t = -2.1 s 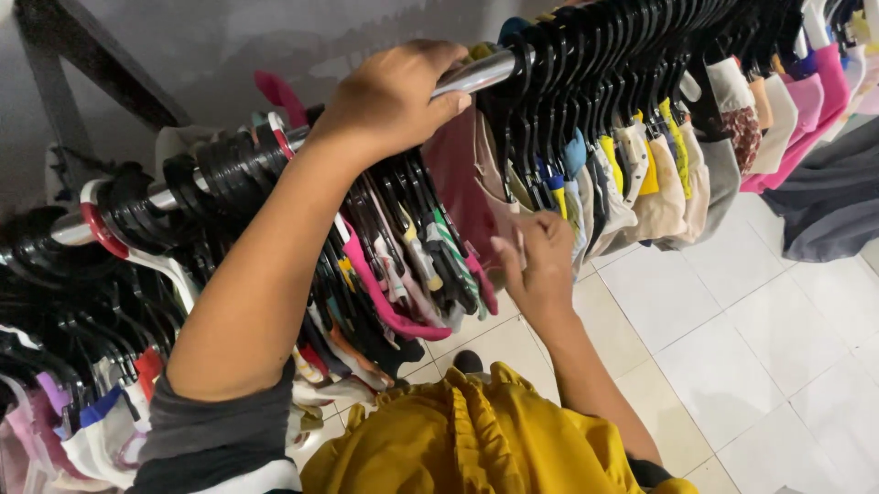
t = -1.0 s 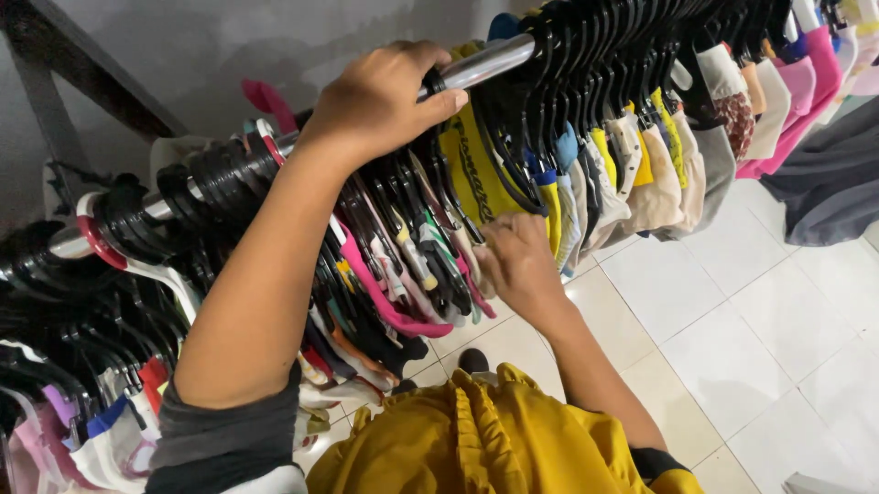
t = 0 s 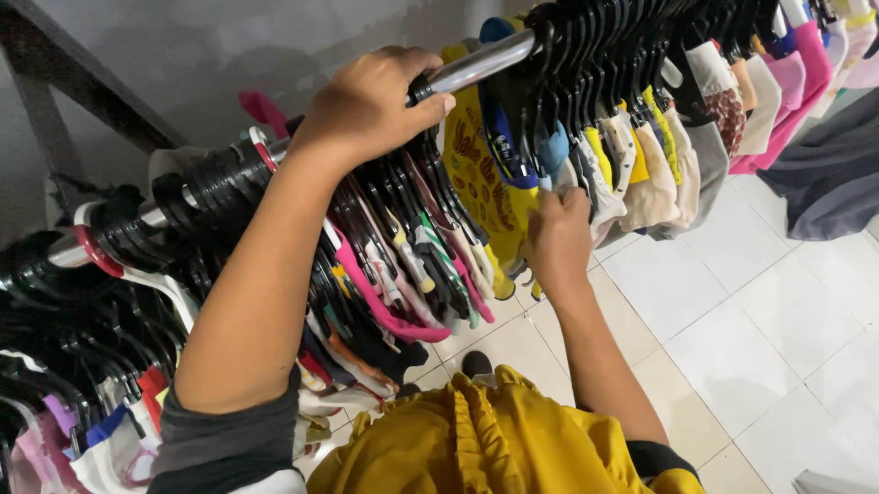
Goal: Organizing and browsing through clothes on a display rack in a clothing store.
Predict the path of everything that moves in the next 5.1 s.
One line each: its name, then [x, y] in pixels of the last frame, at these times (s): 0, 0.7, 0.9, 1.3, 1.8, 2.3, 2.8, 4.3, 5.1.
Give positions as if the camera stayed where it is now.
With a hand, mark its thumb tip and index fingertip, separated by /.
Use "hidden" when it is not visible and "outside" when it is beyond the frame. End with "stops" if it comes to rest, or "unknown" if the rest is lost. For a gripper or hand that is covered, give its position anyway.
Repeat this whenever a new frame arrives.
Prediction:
yellow shirt with blue collar: [494, 206] [501, 272] stops
gray polo with blue collar: [556, 162] [556, 162] [533, 175] [520, 186] [494, 219] stops
black shirt: hidden [583, 201] [583, 201] [583, 201] [535, 163] [513, 144] hidden [520, 250] [520, 250]
blue T-shirt: hidden hidden hidden hidden [575, 154] [575, 154] [564, 167] [544, 207] [544, 207]
bright yellow top: [599, 154] [599, 154] [599, 154] [599, 154] [599, 154] [599, 154] [599, 154] [599, 146] [603, 183]
left hand: [447, 103]/[431, 66] [445, 103]/[427, 52] [443, 103]/[426, 53] [445, 105]/[428, 51] [443, 103]/[425, 47] [440, 101]/[426, 46] [439, 100]/[426, 48] [612, 53]/outside [573, 49]/[564, 13]
right hand: [532, 213]/[541, 197] [518, 230]/[515, 212] [519, 227]/[520, 211] [532, 217]/[534, 200] [562, 192]/[579, 175] [526, 210]/[521, 188] [552, 198]/[555, 168] [583, 181]/[590, 161] [604, 191]/[608, 151]

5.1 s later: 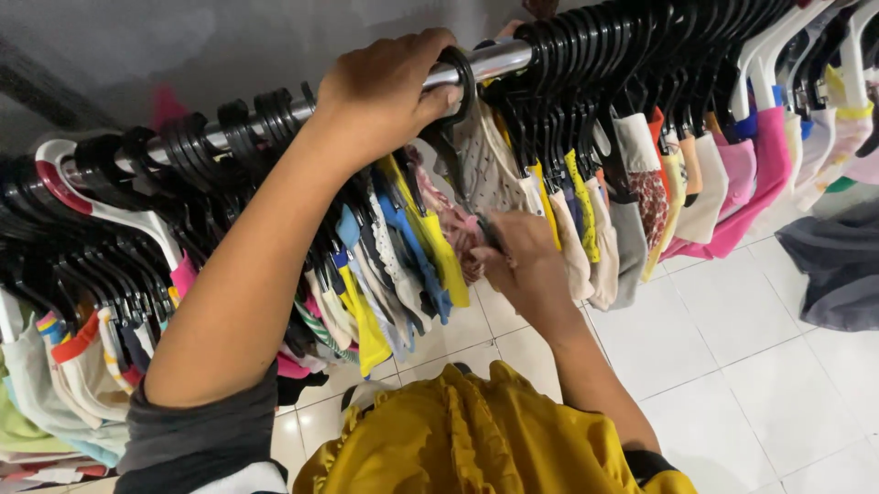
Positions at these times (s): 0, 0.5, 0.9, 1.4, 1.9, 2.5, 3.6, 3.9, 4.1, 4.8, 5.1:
white polka-dot top: [494, 172] [510, 196] [501, 211] [463, 246] [443, 258] stops
golden yellow printed shirt: [547, 206] [547, 206] [547, 206] [547, 206] [468, 185] [454, 237] stops
cream T-shirt: [571, 247] [571, 247] [571, 247] [571, 247] [571, 247] [500, 226] [470, 273] stops
lime yellow patterned top: [584, 209] [584, 209] [584, 209] [584, 209] [584, 209] [584, 209] [528, 203] [470, 216] stops
left hand: [453, 95]/[445, 54] [451, 80]/[414, 46] [439, 84]/[407, 34] [450, 92]/[409, 41] [439, 82]/[412, 22] [563, 89]/[545, 9] [558, 73]/[540, 3] [519, 73]/[542, 18] [575, 72]/[564, 7] [540, 83]/[538, 2] [548, 77]/[561, 16]
right hand: [479, 255]/[487, 213] [520, 221]/[535, 211] [541, 209]/[548, 199] [482, 246]/[485, 227] [482, 231]/[485, 213] [514, 230]/[523, 212] [598, 61]/[589, 5] [651, 52]/outside [624, 52]/outside [612, 53]/outside [620, 46]/outside

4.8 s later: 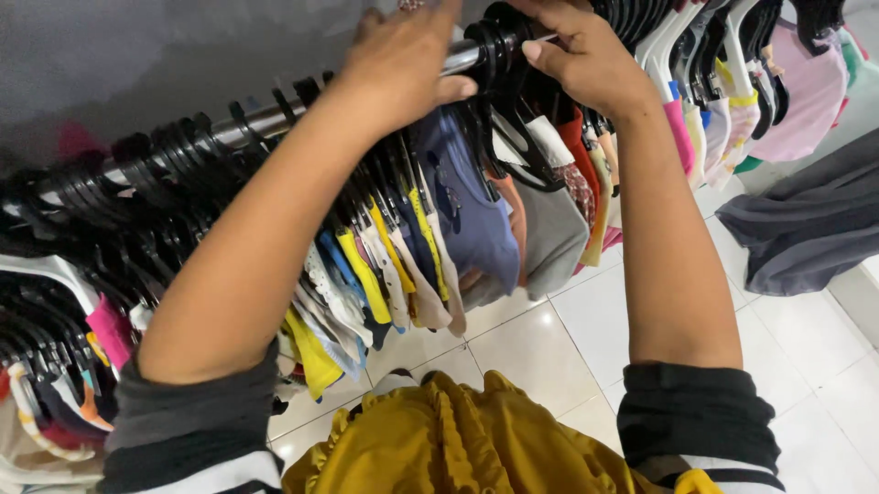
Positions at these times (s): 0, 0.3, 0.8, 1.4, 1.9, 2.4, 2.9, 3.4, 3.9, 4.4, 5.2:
lavender Minnie Mouse shirt: [474, 213] [469, 222] [455, 203] [521, 255] [575, 403] [580, 442] [537, 388] [469, 271] [396, 187] [402, 266] [402, 266]
salmon shirt: [514, 220] [514, 220] [514, 220] [514, 220] [514, 220] [514, 220] [514, 220] [514, 220] [468, 210] [441, 205] [422, 255]
white and red floral dress: [570, 178] [570, 178] [570, 178] [570, 178] [570, 178] [570, 178] [570, 178] [570, 178] [570, 178] [570, 178] [446, 231]
left hand: [463, 90]/[450, 15] [471, 84]/[475, 26] [444, 86]/[422, 40] [453, 149]/[453, 58] [547, 378]/[534, 362] [524, 407]/[517, 397] [459, 211]/[442, 184] [429, 255]/[421, 245] [435, 356]/[448, 299] [477, 77]/[467, 10] [452, 118]/outside
right hand: [525, 59]/[511, 5] [529, 53]/[515, 10] [473, 208]/[485, 188] [649, 304]/[642, 301] [665, 415]/[666, 402] [652, 436]/[653, 417] [594, 398]/[600, 386] [531, 273]/[548, 261] [442, 205]/[453, 196] [443, 226]/[437, 211] [485, 250]/[492, 210]

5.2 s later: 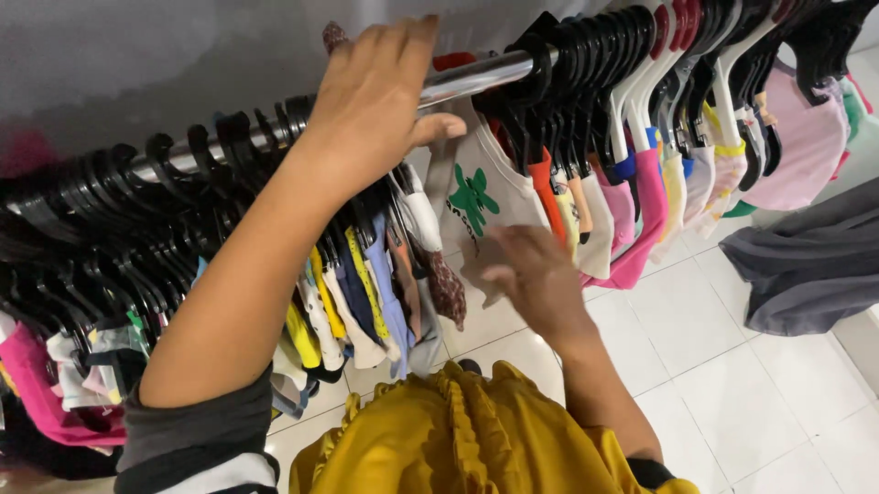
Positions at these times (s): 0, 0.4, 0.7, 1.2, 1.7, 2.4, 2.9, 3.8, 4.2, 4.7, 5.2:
beige tank top with green print: [483, 199] [459, 209] [430, 263] stops
red-orange polo shirt: [545, 192] [545, 192] [492, 186] [400, 243] stops
light pink top: [619, 213] [619, 213] [619, 213] [619, 213] [525, 231] [460, 252] stops
black shirt with blue collar: [621, 170] [621, 170] [621, 170] [621, 170] [621, 170] [582, 228] [514, 255] [474, 275] stops
royal blue printed top: hidden hidden hidden hidden [635, 164] [635, 164] [635, 164] [635, 164] [495, 198] [516, 220] [516, 220]
orange shirt: hidden hidden hidden hidden [639, 190] [639, 190] [639, 190] [639, 190] [639, 190] [538, 167] [549, 177]
left hand: [458, 133]/[421, 6] [516, 105]/[509, 41] [438, 123]/[426, 48] [486, 107]/[491, 39] [556, 96]/[569, 13] [442, 131]/[426, 34] [503, 100]/[478, 27] [495, 97]/[475, 23] [494, 92]/[478, 21] [488, 84]/[478, 17] [497, 85]/[486, 17]
right hand: [484, 272]/[494, 230] [471, 255]/[477, 236] [527, 226]/[540, 207] [516, 239]/[525, 221] [525, 217]/[533, 195] [580, 192]/[587, 187] [513, 227]/[521, 210] [548, 200]/[557, 180] [501, 229]/[502, 198] [582, 193]/[589, 173] [605, 179]/[613, 173]

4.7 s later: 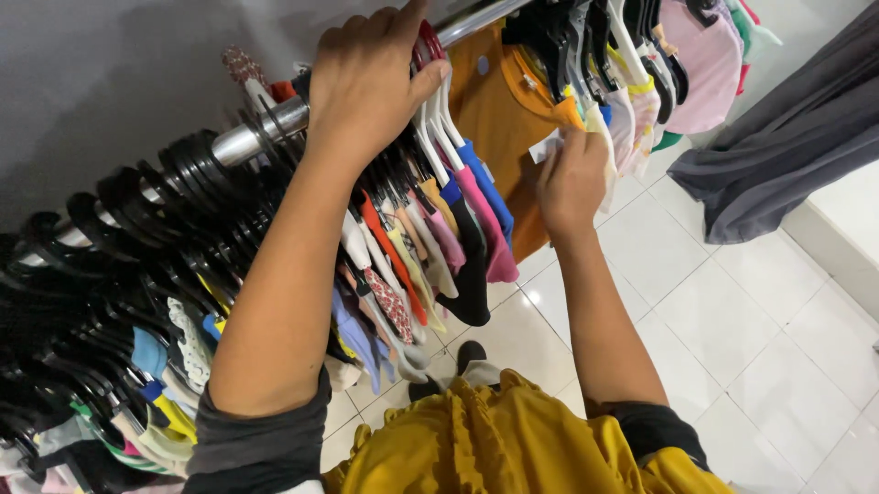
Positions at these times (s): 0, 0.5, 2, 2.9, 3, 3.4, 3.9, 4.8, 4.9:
orange shirt: [508, 137] [519, 144] [471, 176] stops
dark blue shirt: hidden hidden [561, 127] [629, 127] stops
pink striped top with yellow trim: [643, 121] [643, 121] [643, 121] [643, 121] [595, 93] [588, 118] [661, 108] [698, 288] [689, 297]
left hand: [443, 65]/outside [453, 64]/outside [492, 52]/outside [513, 35]/outside [511, 32]/outside [510, 39]/outside [521, 83]/[519, 24] [611, 215]/[628, 201] [605, 216]/[625, 201]
right hand: [554, 153]/[558, 132] [573, 134]/[580, 127] [540, 161]/[538, 158] [579, 131]/[591, 104] [607, 102]/[630, 74] [586, 130]/[587, 121] [684, 62]/[674, 60] [724, 302]/[722, 273] [716, 297]/[711, 276]

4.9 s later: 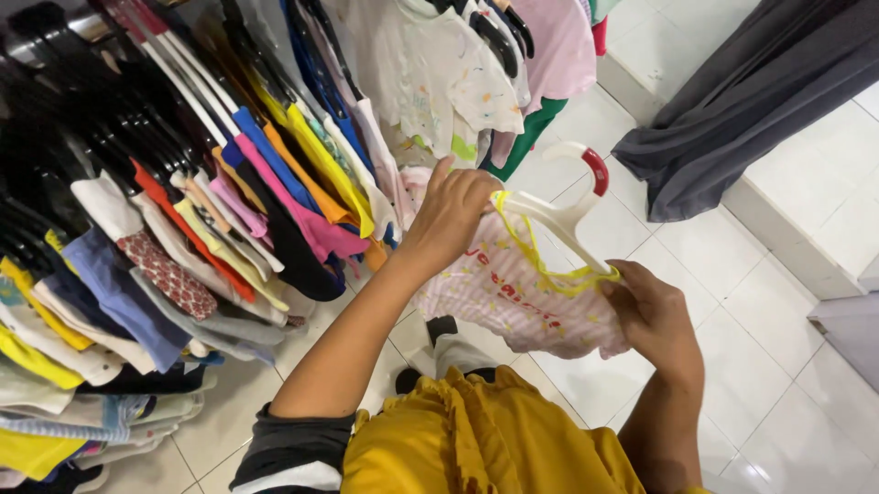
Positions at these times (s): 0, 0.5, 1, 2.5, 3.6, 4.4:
pink striped top with yellow trim: [525, 291] [440, 107] [425, 72] stops
cream cartoon-print top: hidden hidden hidden [435, 65] [409, 96] [409, 96]
light gray top: hidden hidden hidden hidden [438, 69] [456, 108]
left hand: [483, 207]/[496, 189] [440, 209]/[432, 170] [403, 115]/[396, 82] outside outside outside
right hand: [605, 291]/[602, 268] [485, 104]/[489, 87] [448, 69]/[460, 38] [476, 65]/[482, 40] [473, 68]/[483, 43] [452, 84]/[450, 64]

